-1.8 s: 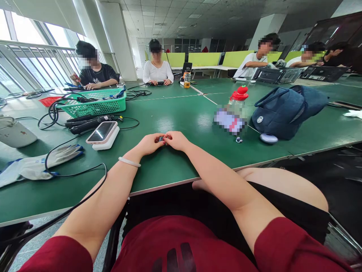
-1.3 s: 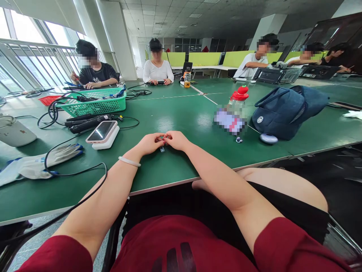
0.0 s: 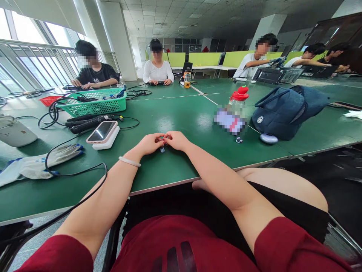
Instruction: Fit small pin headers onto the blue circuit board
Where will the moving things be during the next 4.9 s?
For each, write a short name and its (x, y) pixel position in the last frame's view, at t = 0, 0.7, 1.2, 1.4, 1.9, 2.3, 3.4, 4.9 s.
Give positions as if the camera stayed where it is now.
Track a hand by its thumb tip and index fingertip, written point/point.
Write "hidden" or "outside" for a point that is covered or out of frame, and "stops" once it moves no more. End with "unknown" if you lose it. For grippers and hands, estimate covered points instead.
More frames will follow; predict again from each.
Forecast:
small blue circuit board: (162, 139) (162, 139) (162, 139) (162, 139) (162, 139) (161, 145) (159, 146) (161, 140)

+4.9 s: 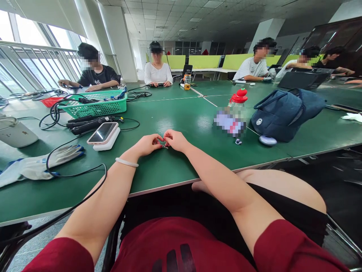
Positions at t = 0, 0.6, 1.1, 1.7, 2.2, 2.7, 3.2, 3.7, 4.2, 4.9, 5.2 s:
left hand: (162, 146)/(163, 142) (159, 140)/(160, 136) (157, 140)/(162, 137) (160, 140)/(162, 137) stops

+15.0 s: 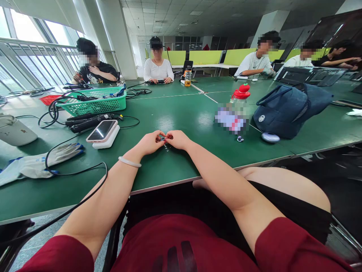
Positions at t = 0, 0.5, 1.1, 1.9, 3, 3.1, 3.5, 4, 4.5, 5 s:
left hand: (165, 142)/(165, 138) (165, 142)/(165, 138) (165, 142)/(165, 138) (165, 142)/(165, 137) (164, 142)/(165, 138) (163, 142)/(164, 138) (162, 142)/(164, 138) (158, 138)/(162, 136) (160, 139)/(162, 137) (161, 139)/(162, 137)

